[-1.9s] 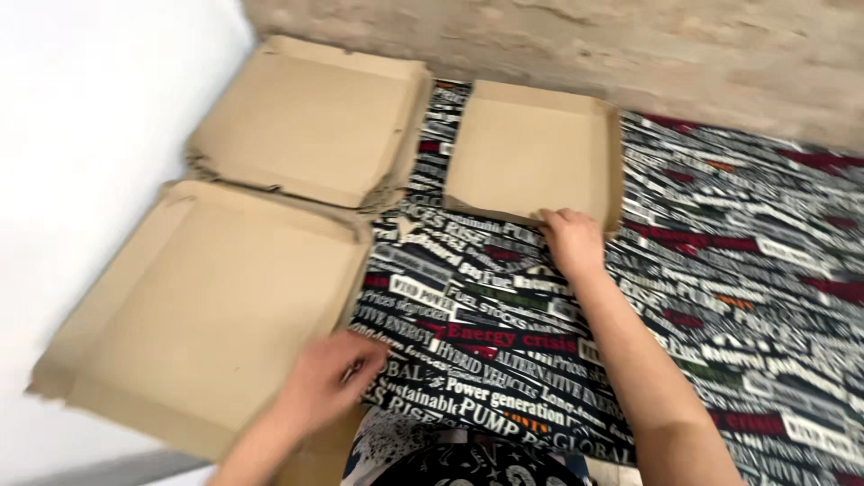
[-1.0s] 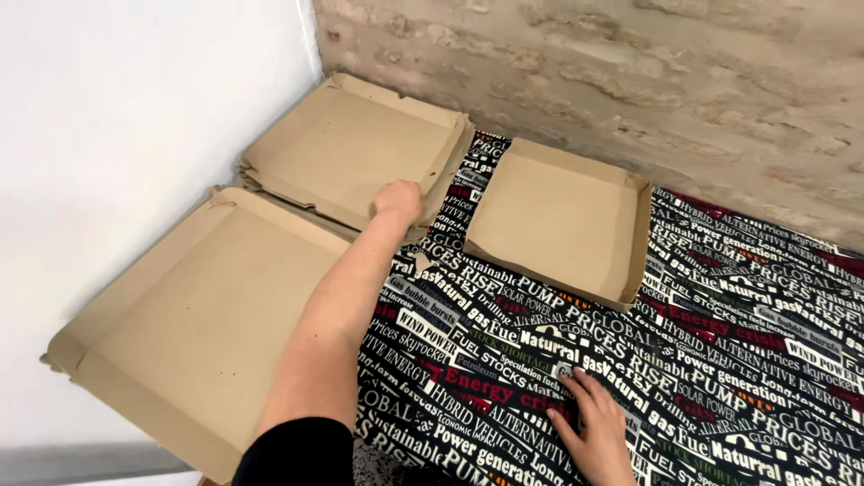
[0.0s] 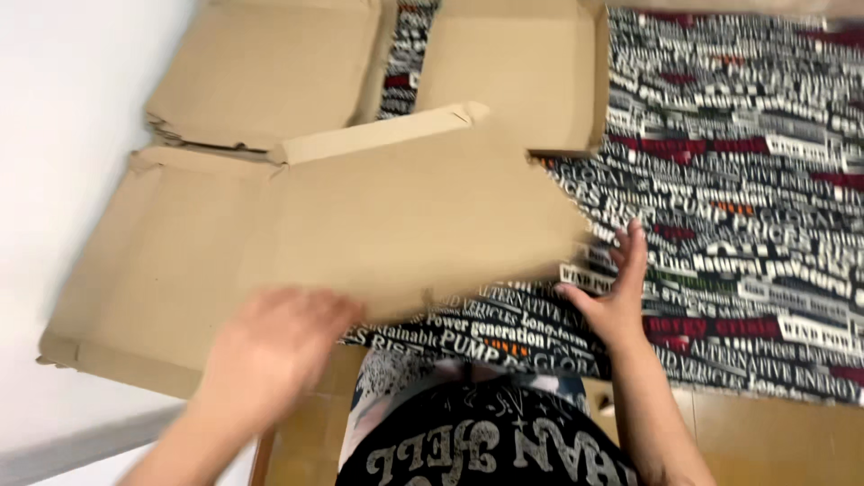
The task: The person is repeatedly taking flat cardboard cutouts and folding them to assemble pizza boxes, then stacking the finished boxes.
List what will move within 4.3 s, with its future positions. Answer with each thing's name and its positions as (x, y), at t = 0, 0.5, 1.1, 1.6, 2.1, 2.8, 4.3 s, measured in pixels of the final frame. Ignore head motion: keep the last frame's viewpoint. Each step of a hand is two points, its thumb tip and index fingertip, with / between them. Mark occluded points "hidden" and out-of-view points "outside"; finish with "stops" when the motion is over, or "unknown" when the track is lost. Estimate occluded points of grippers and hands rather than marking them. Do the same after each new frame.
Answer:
cardboard pizza box lid: (412, 223) (485, 276) (495, 272) (495, 271) (486, 270) (506, 262) (503, 278)
left hand: (326, 327)/(353, 309) (413, 388)/(425, 379) (365, 342)/(388, 323) (396, 367)/(399, 366) (417, 357)/(422, 349) (396, 325)/(402, 322) (448, 365)/(411, 297)
right hand: (562, 288)/(639, 228) (609, 356)/(599, 336) (553, 379)/(550, 343) (441, 396)/(433, 354) (441, 365)/(432, 357) (442, 376)/(431, 372) (574, 360)/(569, 331)

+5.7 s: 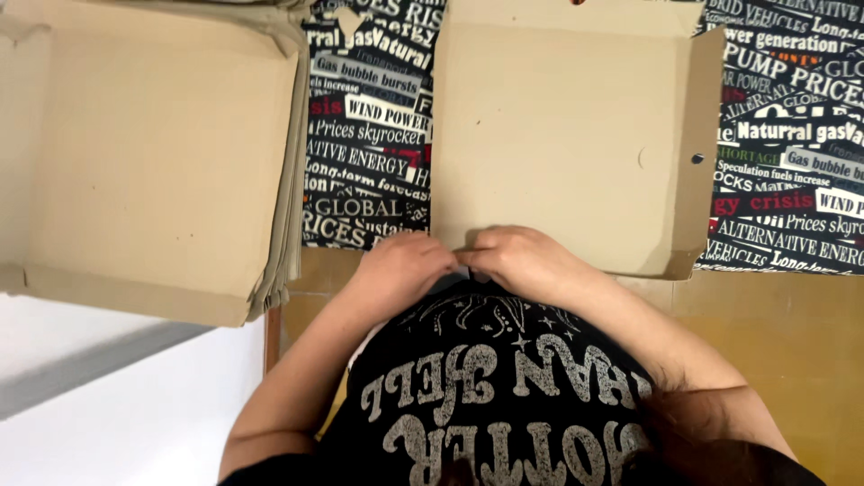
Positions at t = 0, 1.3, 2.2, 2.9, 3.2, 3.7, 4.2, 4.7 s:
cardboard pizza box lid: (570, 138) (678, 155) (510, 120) (513, 123) (520, 126) (525, 121) stops
left hand: (453, 266)/(448, 268) (504, 146)/(514, 141) (418, 240)/(420, 230) (387, 259)/(394, 256) (403, 250)/(410, 242) (406, 247)/(410, 243) (425, 247)/(426, 248) (425, 250)/(424, 240)
right hand: (466, 271)/(461, 270) (691, 322)/(704, 279) (558, 191)/(592, 128) (444, 248)/(446, 246) (438, 252)/(430, 245) (437, 255)/(430, 247) (432, 256)/(426, 246) (434, 257)/(435, 256)

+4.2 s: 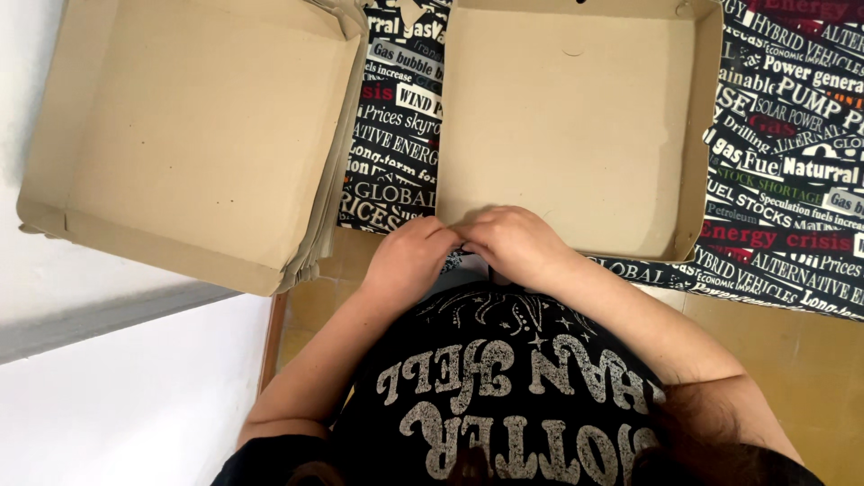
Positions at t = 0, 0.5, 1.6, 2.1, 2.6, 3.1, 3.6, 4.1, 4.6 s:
cardboard pizza box lid: (570, 130) (571, 129) (404, 167) (479, 120) (555, 74) (629, 27) (572, 6) (559, 24) (554, 12)
left hand: (452, 240)/(452, 242) (452, 243)/(453, 234) (287, 212)/(329, 179) unknown
right hand: (458, 250)/(453, 240) (461, 252)/(461, 250) outside (628, 9)/(630, 6) (692, 223)/(708, 157) (777, 88)/(770, 84) (688, 42)/(693, 45) (684, 35)/(677, 51) (660, 45)/(653, 63)

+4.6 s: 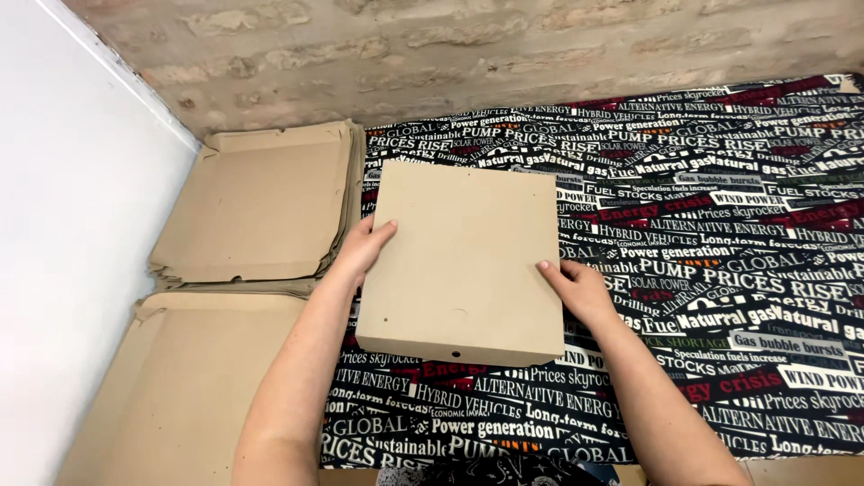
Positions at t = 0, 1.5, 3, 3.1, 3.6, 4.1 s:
cardboard pizza box lid: (463, 259) (462, 271) (491, 310) (489, 306) (483, 309) (458, 326)
left hand: (403, 220)/(390, 216) (418, 176)/(405, 186) (427, 226)/(407, 230) (424, 227)/(404, 224) (416, 343)/(399, 323) (393, 369)/(398, 358)
right hand: (538, 264)/(545, 271) (546, 276)/(555, 270) (557, 284)/(570, 267) (554, 282)/(567, 267) (551, 285)/(565, 283) (604, 275)/(567, 275)

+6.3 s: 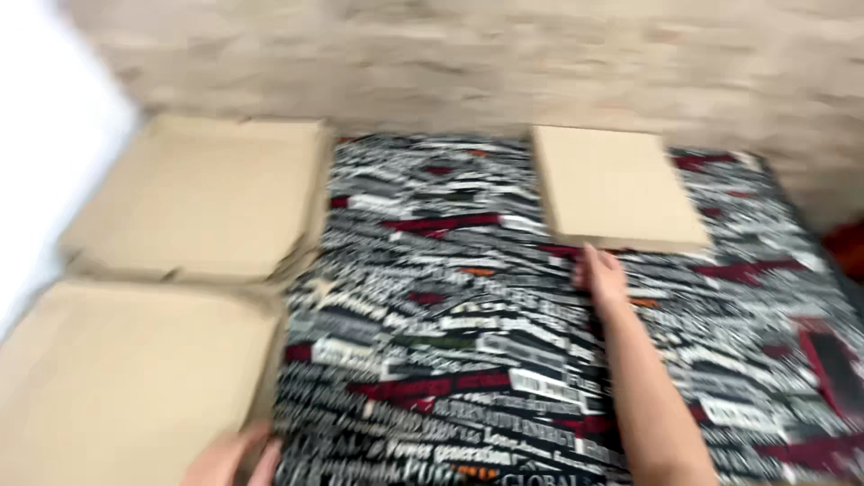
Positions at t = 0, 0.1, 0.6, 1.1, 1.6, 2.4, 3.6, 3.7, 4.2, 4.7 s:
cardboard pizza box lid: (203, 196) (203, 196) (210, 199) (201, 197) (208, 191) (462, 317) (430, 340) stops
right hand: (588, 245)/(580, 262) (575, 273)/(572, 285) (529, 337)/(534, 309) (522, 339)/(529, 309) (521, 344)/(527, 316) (546, 345)/(567, 314) (419, 480)/(430, 469) (420, 481)/(428, 470) (412, 484)/(416, 477) (406, 482)/(409, 478)

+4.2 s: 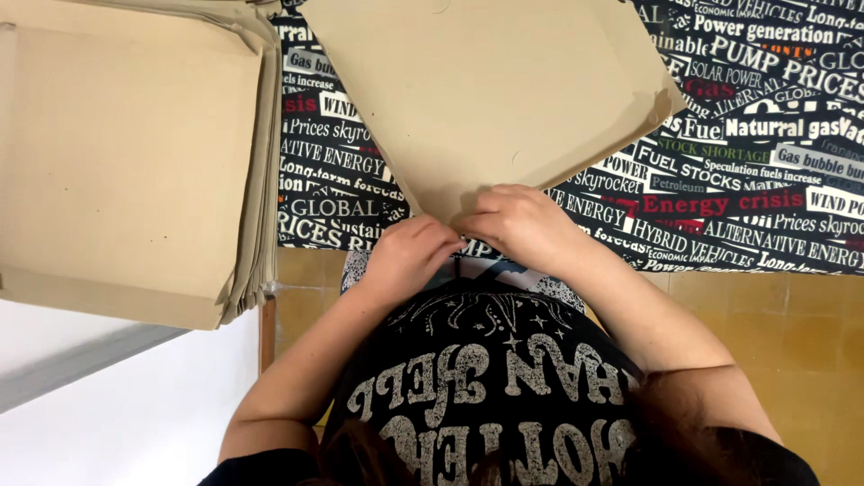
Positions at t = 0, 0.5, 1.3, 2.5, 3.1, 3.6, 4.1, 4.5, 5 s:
cardboard pizza box lid: (486, 70) (485, 77) (478, 62) (604, 123) (600, 127) (614, 127) (610, 129) (576, 122) (526, 98)
left hand: (461, 241)/(456, 240) (438, 247)/(436, 233) (338, 182)/(337, 163) (432, 217)/(436, 210) (431, 213)/(438, 210) (452, 214)/(460, 209) (449, 216)/(464, 205) (411, 172)/(421, 161) (440, 193)/(428, 149)
right hand: (459, 234)/(463, 229) (454, 232)/(456, 230) (598, 181)/(579, 164) (486, 231)/(489, 219) (480, 225)/(476, 214) (476, 228)/(470, 216) (473, 228)/(466, 216) (691, 209)/(684, 180) (519, 229)/(520, 219)

